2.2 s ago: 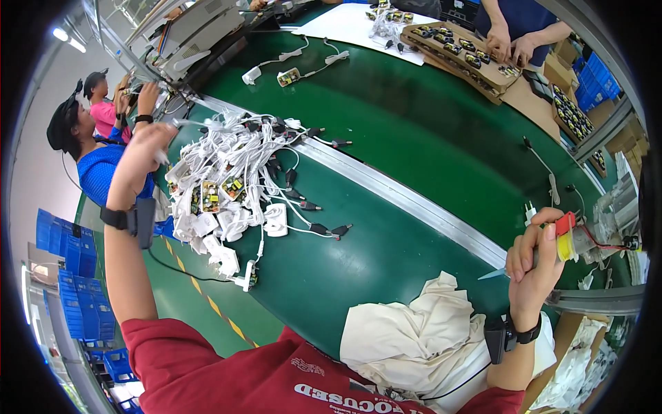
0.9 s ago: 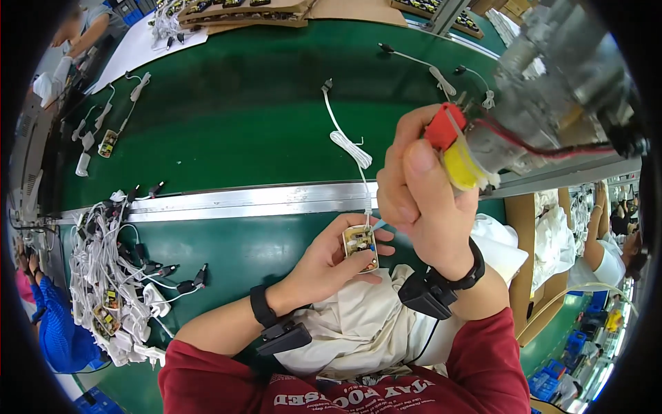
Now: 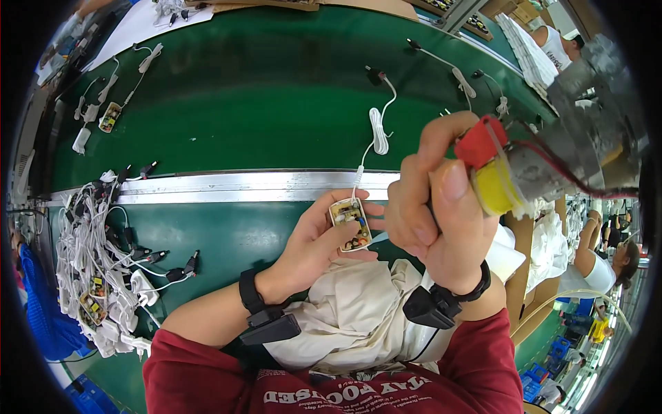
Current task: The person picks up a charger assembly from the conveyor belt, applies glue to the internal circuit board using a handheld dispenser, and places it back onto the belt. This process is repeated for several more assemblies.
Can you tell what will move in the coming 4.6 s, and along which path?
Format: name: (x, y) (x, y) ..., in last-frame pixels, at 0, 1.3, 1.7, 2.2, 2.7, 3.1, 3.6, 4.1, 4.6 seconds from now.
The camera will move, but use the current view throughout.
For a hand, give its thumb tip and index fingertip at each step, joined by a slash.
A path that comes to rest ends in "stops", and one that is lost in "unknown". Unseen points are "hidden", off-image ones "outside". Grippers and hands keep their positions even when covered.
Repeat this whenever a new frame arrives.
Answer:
glue dispenser with red switch and blue nozzle: (502, 182) (480, 193) (510, 253) (500, 339) (468, 383) (439, 386) outside (526, 354) (592, 248)
white charger assembly with cable: (350, 225) (353, 227) (347, 109) (431, 118) stops
white charger assembly with cable: (110, 117) (110, 117) (110, 117) (110, 117) (110, 117) (110, 117) (110, 117) (110, 117) (305, 245)
left hand: (356, 227)/(367, 198) (342, 215)/(366, 193) (356, 129)/(356, 90) (303, 345)/(297, 335) (342, 336)/(349, 325) (341, 326)/(346, 319) (328, 339)/(336, 333) (181, 189)/(173, 168) (301, 148)/(309, 129)
right hand: (446, 160)/(427, 158) (408, 175)/(375, 168) (462, 251)/(406, 193) (443, 350)/(394, 296) (401, 401)/(373, 358) (380, 398)/(353, 334) outside/(311, 367) (470, 363)/(426, 309) (566, 227)/(521, 203)

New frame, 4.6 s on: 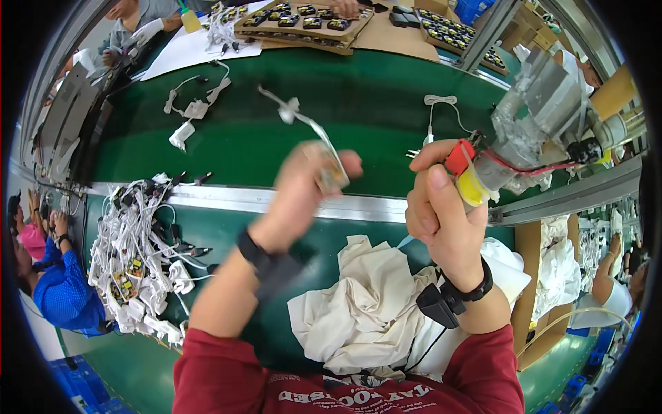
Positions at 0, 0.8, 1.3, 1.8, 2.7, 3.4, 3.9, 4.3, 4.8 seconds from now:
glue dispenser with red switch and blue nozzle: (475, 183) (436, 146) (425, 163) (420, 162) (431, 166) (458, 176) (467, 176) (469, 152) (465, 148)
white charger assembly with cable: (331, 174) (375, 221) (365, 213) (360, 213) (370, 213) (408, 152) stops
white charger assembly with cable: (182, 136) (182, 136) (182, 136) (182, 136) (182, 136) (259, 163) (342, 194) (347, 214) (375, 227)
left hand: (332, 157)/(337, 149) (383, 228)/(392, 207) (369, 212)/(379, 198) (364, 210)/(376, 198) (370, 202)/(385, 190) (269, 110)/(260, 89) (341, 166)/(341, 173) (347, 176)/(359, 173) (375, 201)/(382, 189)
right hand: (435, 167)/(419, 165) (404, 139)/(406, 143) (397, 155)/(397, 159) (391, 152)/(393, 157) (402, 157)/(390, 151) (417, 161)/(406, 160) (428, 159)/(415, 161) (436, 134)/(423, 139) (433, 136)/(423, 139)

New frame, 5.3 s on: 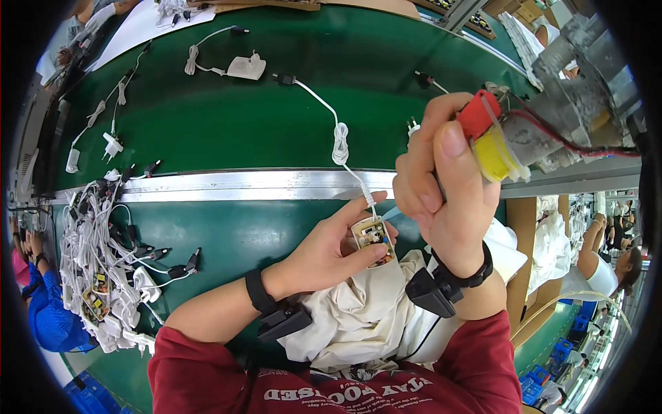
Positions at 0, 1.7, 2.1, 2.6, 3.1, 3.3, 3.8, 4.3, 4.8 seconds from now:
glue dispenser with red switch and blue nozzle: (498, 153) (483, 190) (489, 187) (559, 222) (576, 227) (573, 208) (563, 170) (528, 151) (533, 177)
white charger assembly with cable: (372, 241) (349, 222) (353, 223) (454, 130) (526, 132) (526, 132) (526, 132) (526, 132) hidden
white charger assembly with cable: (246, 67) (246, 67) (246, 67) (246, 67) (314, 71) (337, 74) (397, 266) (386, 246) (369, 233)
left hand: (384, 249)/(385, 196) (357, 221)/(368, 184) (359, 222)/(370, 187) (412, 147)/(414, 116) (365, 51)/(342, 58) (344, 81)/(327, 72) (388, 247)/(395, 217) (387, 253)/(399, 212) (371, 234)/(386, 201)
right hand: (446, 125)/(428, 128) (434, 162)/(410, 159) (433, 171)/(415, 179) (518, 202)/(453, 164) (549, 200)/(494, 163) (545, 181)/(497, 157) (522, 130)/(482, 122) (480, 116)/(461, 123) (485, 143)/(451, 134)

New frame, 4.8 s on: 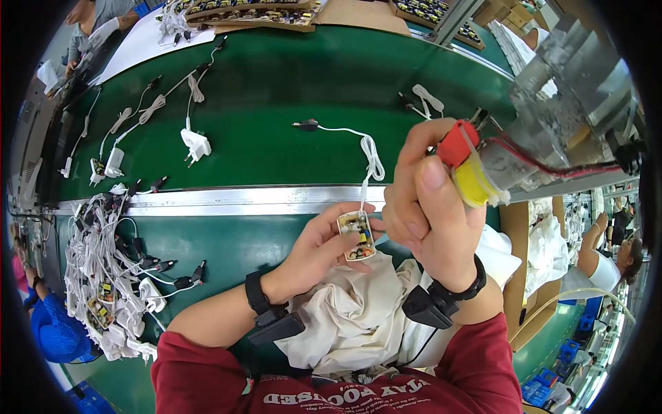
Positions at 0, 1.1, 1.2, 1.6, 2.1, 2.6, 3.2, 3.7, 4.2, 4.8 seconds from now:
glue dispenser with red switch and blue nozzle: (477, 178) (448, 203) (451, 198) (503, 211) (502, 205) (511, 235) (506, 168) (472, 166) (470, 181) (452, 192)
white charger assembly with cable: (356, 235) (356, 237) (356, 236) (373, 156) (406, 142) (406, 142) (406, 142) (406, 142) hidden hidden
white charger assembly with cable: (194, 144) (194, 144) (194, 144) (194, 144) (202, 141) (207, 139) (388, 267) (365, 248) (344, 236) (335, 238)
left hand: (360, 238)/(372, 210) (350, 233)/(367, 207) (350, 232)/(367, 206) (379, 173)/(387, 135) (288, 140)/(269, 119) (227, 129)/(205, 128) (383, 252)/(388, 232) (373, 253)/(383, 221) (351, 231)/(362, 207) (345, 229)/(360, 208)
right hand: (430, 156)/(410, 151) (404, 193)/(386, 176) (415, 187)/(392, 171) (456, 192)/(407, 162) (440, 193)/(415, 175) (460, 218)/(423, 203) (464, 140)/(437, 140) (425, 144)/(418, 151) (414, 161)/(401, 159) (400, 176)/(392, 168)

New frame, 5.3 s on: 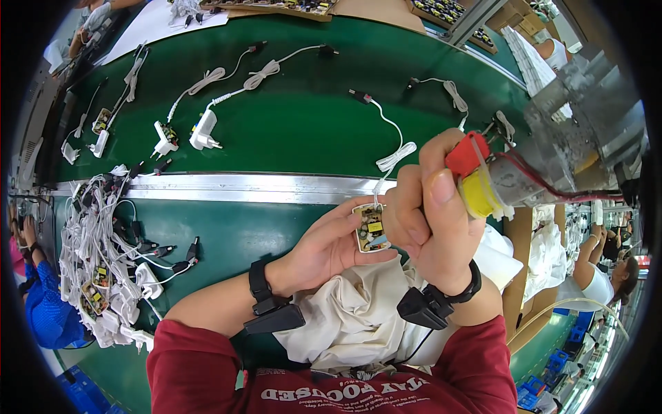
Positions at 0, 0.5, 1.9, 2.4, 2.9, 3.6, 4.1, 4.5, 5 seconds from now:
glue dispenser with red switch and blue nozzle: (484, 191) hidden (530, 168) (529, 164) (534, 178) (528, 187) (516, 203) (515, 201) (536, 191)
white charger assembly with cable: (371, 228) (394, 226) (441, 138) (441, 138) (441, 138) (441, 138) hidden hidden hidden
white charger assembly with cable: (204, 129) (204, 129) (400, 250) (412, 243) (401, 233) (396, 228) (412, 235) (409, 234) (409, 221)
left hand: (360, 212)/(386, 199) (390, 212)/(404, 194) (399, 240)/(404, 220) (409, 244)/(418, 215) (400, 235)/(409, 207) (394, 222)/(405, 200) (399, 221)/(418, 205) (394, 216)/(417, 204) (400, 201)/(417, 188)

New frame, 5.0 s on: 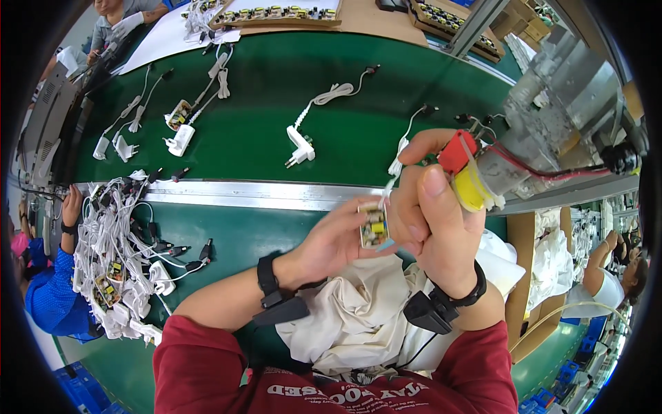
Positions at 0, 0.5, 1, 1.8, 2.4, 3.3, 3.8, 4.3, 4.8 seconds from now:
glue dispenser with red switch and blue nozzle: (475, 185) (460, 185) (462, 174) (478, 157) (477, 166) (467, 182) (460, 193) (468, 183) (455, 179)
white charger assembly with cable: (373, 225) (385, 135) (385, 135) (385, 135) (385, 135) hidden hidden hidden hidden
white charger assembly with cable: (300, 147) (300, 147) (328, 170) (377, 234) (360, 227) (362, 230) (363, 232) (368, 229) (373, 136)
left hand: (366, 206)/(387, 194) (377, 145)/(366, 111) (330, 172)/(337, 159) (376, 250)/(390, 219) (366, 237)/(379, 210) unknown
right hand: (429, 169)/(407, 154) (415, 169)/(400, 161) (417, 156)/(402, 154) (430, 134)/(426, 143) (425, 144)/(414, 136) (418, 162)/(408, 160) (410, 178)/(402, 172) (424, 160)/(401, 149) (411, 160)/(392, 154)

